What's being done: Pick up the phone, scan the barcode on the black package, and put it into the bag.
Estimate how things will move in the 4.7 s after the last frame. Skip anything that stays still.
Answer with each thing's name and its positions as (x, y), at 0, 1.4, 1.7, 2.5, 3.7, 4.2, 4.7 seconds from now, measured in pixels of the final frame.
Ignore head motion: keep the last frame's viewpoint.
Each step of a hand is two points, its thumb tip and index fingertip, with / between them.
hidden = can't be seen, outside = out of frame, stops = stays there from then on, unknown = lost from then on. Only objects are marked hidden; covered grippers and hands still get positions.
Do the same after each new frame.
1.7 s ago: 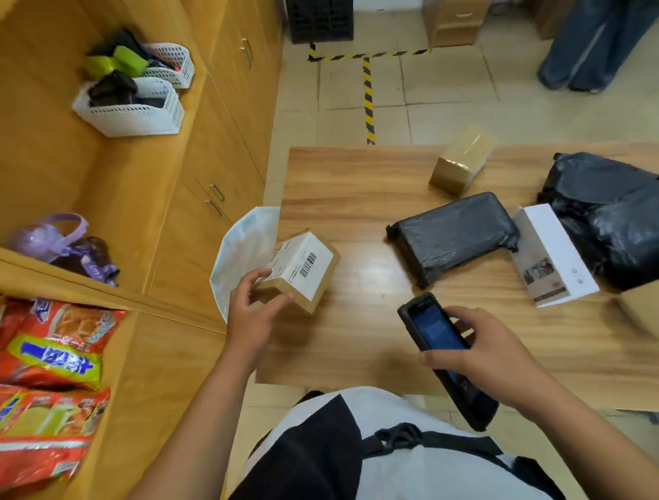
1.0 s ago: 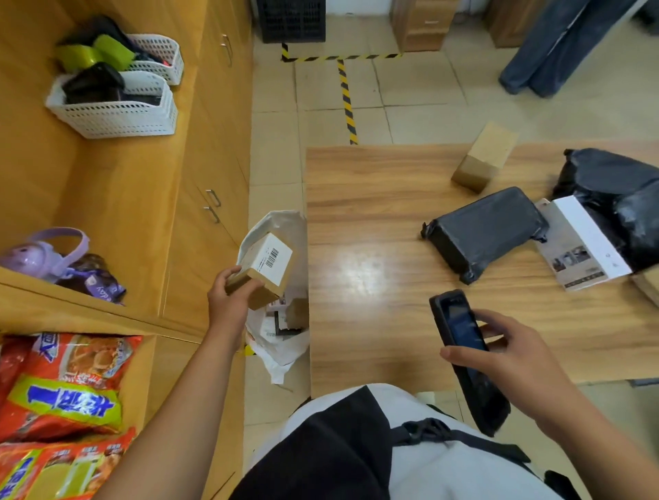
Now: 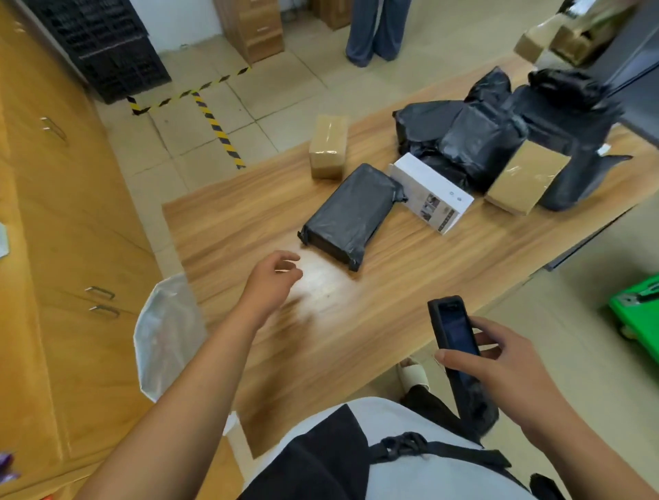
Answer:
black handheld scanner phone: (462, 363) (546, 279) (537, 285) (506, 272) (464, 327) (481, 347) (477, 357)
flat black plastic package: (352, 214) (370, 265) (360, 270) (337, 279) (340, 282) (343, 294) (312, 292)
left hand: (299, 268)/(301, 258) (374, 298)/(360, 296) (349, 307)/(346, 310) (355, 299)/(313, 252) (353, 313)/(324, 259) (340, 327)/(333, 264) (285, 319)/(272, 257)
right hand: (435, 353)/(456, 312) (529, 274)/(516, 242) (521, 284)/(505, 249) (488, 270)/(486, 230) (423, 345)/(441, 308) (437, 362)/(459, 328) (435, 370)/(456, 337)

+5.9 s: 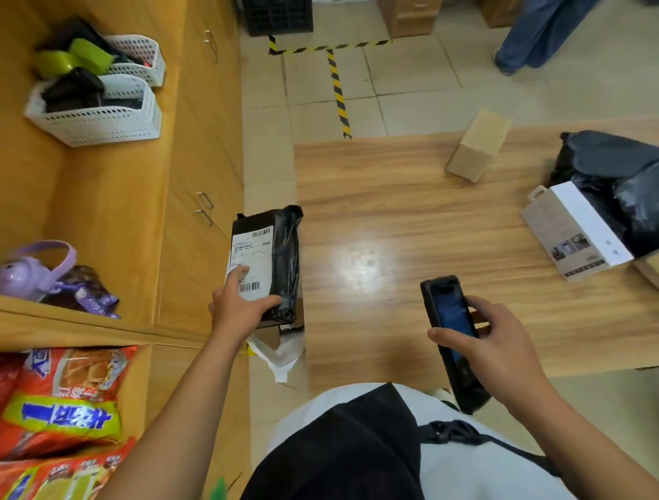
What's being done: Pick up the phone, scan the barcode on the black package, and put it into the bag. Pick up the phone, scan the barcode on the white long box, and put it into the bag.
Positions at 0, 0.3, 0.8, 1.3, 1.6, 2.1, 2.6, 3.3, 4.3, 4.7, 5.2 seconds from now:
black handheld scanner phone: (455, 342) (460, 345) (504, 361) outside outside outside outside outside outside outside outside
flat black plastic package: (264, 265) (266, 273) (272, 321) stops
long white box: (576, 231) (576, 231) (576, 231) (576, 231) (574, 233) (557, 233) (519, 267) (475, 288) (487, 287) stops
left hand: (282, 296)/(251, 268) (284, 294)/(253, 276) (331, 284)/(330, 266) (518, 279)/(524, 266) (624, 247)/(568, 222) (627, 246)/(569, 218) (543, 286)/(522, 263) (487, 306)/(470, 293) (474, 279)/(484, 250) (469, 274)/(485, 247) (470, 272)/(477, 244)
right hand: (431, 329)/(456, 292) (432, 334)/(459, 294) (481, 346)/(506, 312) (654, 358)/outside outside outside outside outside outside (608, 380)/(632, 367) (596, 394)/(630, 392)

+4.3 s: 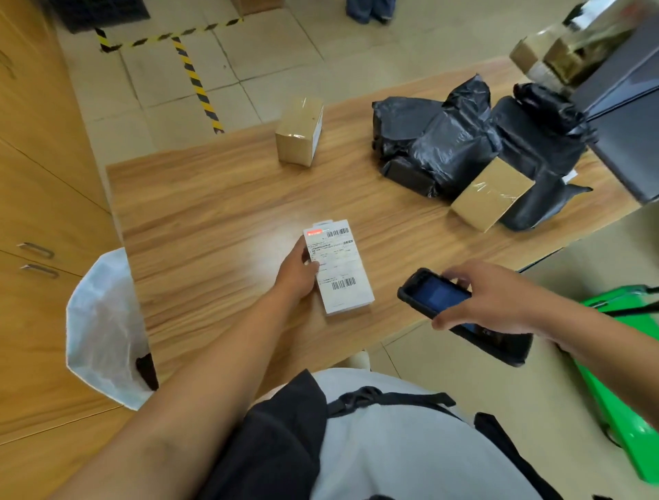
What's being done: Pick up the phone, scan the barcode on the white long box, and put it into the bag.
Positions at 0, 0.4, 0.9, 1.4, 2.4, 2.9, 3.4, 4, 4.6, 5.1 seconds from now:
black handheld scanner phone: (465, 316) (426, 338) (418, 364) (431, 396) (432, 325) (452, 311) (398, 310) (292, 323) (266, 335) (271, 330)
long white box: (339, 266) (338, 266) (338, 267) (337, 269) (342, 277) (333, 281) (270, 333) (95, 368) (81, 336) (133, 345)
left hand: (312, 267)/(316, 236) (307, 263)/(317, 233) (308, 261)/(311, 231) (310, 261)/(311, 230) (360, 293)/(320, 257) (350, 309)/(305, 270) (294, 356)/(236, 342) (126, 376)/(84, 377) (104, 343)/(50, 343) (92, 337)/(97, 322)
right hand: (427, 325)/(441, 302) (384, 345)/(409, 322) (369, 363)/(407, 346) (381, 380)/(418, 372) (419, 304)/(416, 299) (439, 293)/(433, 292) (382, 302)/(370, 290) (266, 324)/(277, 290) (241, 330)/(261, 299) (251, 321)/(264, 298)

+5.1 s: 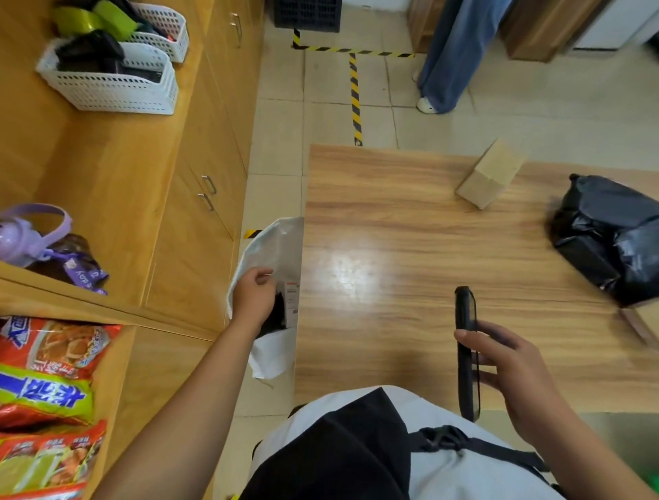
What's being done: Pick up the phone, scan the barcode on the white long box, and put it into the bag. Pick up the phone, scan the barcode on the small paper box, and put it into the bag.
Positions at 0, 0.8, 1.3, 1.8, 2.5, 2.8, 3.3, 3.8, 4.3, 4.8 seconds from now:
black handheld scanner phone: (467, 353) (611, 341) (653, 355) (649, 342) (603, 327) (606, 327) (637, 357) (633, 374) (618, 377) (571, 362)
small brown cardboard box with white label: (491, 174) (491, 174) (496, 173) (522, 230) (498, 328) (494, 327) (488, 307) (499, 309) (489, 306) (424, 287)
left hand: (269, 279)/(272, 268) (485, 222)/(468, 201) (512, 187)/(492, 163) (526, 230)/(514, 213) (496, 319)/(467, 295) (490, 368)/(487, 312) (490, 326)/(474, 298) (498, 320)/(483, 293) (485, 317)/(469, 290) (423, 303)/(396, 280)
right hand: (455, 336)/(461, 319) (606, 320)/(596, 316) (649, 335)/(639, 330) (640, 325)/(634, 318) (597, 313)/(584, 304) (596, 312)/(587, 304) (632, 358)/(595, 317) (627, 387)/(592, 342) (608, 383)/(582, 347) (548, 360)/(548, 323)

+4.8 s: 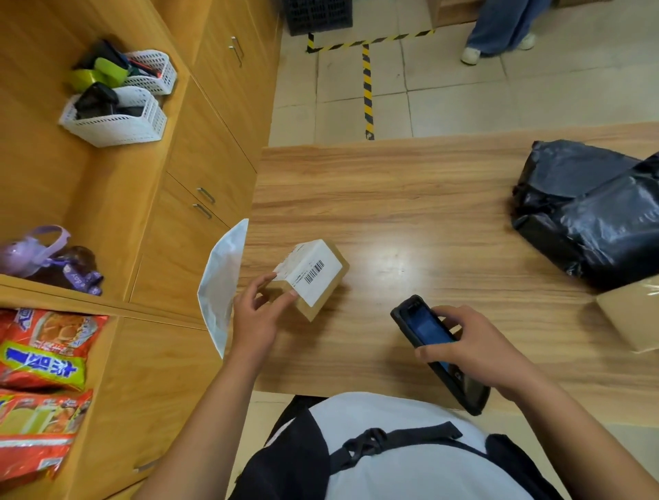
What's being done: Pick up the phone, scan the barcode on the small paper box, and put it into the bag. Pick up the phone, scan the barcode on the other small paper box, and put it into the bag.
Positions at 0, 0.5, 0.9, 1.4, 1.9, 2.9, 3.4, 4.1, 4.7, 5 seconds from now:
black handheld scanner phone: (440, 354) (352, 315) (318, 324) (316, 339) (368, 333) outside outside (648, 415) (632, 405) (646, 422)
small brown cardboard box with white label: (308, 277) (200, 258) (198, 270) (220, 277) hidden hidden hidden hidden hidden hidden
taped brown cardboard box with red print: (633, 312) (633, 312) (633, 312) (633, 312) (633, 312) (644, 305) (623, 308) (440, 330) (406, 330) (412, 334)
left hand: (295, 293)/(279, 272) (188, 276)/(172, 270) (189, 282)/(177, 282) (207, 270)/(190, 265) (261, 261)/(263, 251) outside outside (456, 385)/(427, 322) (407, 356)/(386, 327) (450, 324)/(407, 299)
right hand: (414, 350)/(425, 312) (324, 309)/(348, 269) (289, 319)/(323, 276) (294, 327)/(328, 288) (347, 323)/(375, 284) outside outside (626, 398)/(641, 359) (619, 390)/(621, 346) (633, 405)/(632, 365)

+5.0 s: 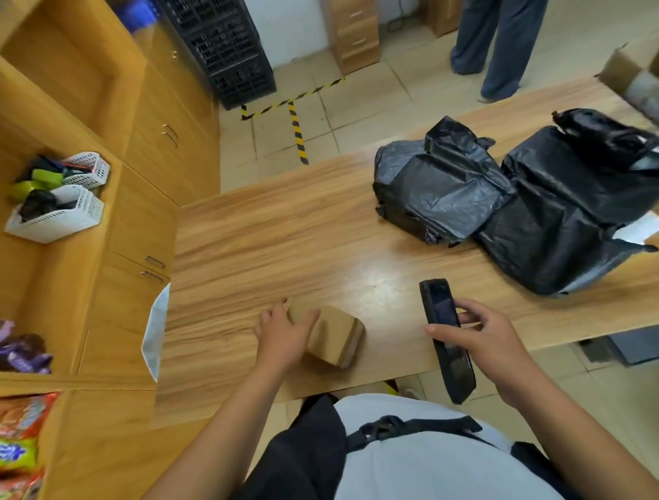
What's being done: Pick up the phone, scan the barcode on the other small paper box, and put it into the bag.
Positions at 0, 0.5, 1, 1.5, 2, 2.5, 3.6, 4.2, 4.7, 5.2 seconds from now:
black handheld scanner phone: (448, 340) (455, 344) (447, 351) (445, 355) (453, 357) (439, 364) (212, 314) (181, 336) (178, 336) (229, 320)
taped brown cardboard box with red print: (324, 332) (327, 305) (335, 320) (325, 308) (329, 287) (319, 285) (122, 303) (130, 321) (139, 337) hidden
left hand: (313, 307)/(285, 298) (353, 314)/(317, 274) (331, 337)/(311, 292) (320, 326)/(301, 296) (334, 313)/(296, 270) (324, 310)/(288, 268) (127, 319)/(105, 309) (119, 329)/(119, 326) (125, 339)/(129, 334) (174, 306)/(177, 298)
right hand: (427, 328)/(439, 298) (433, 330)/(448, 306) (425, 339)/(437, 310) (415, 350)/(424, 307) (415, 356)/(429, 325) (399, 364)/(414, 328) (182, 314)/(218, 271) (158, 331)/(194, 297) (157, 330)/(190, 298) (212, 310)/(234, 283)

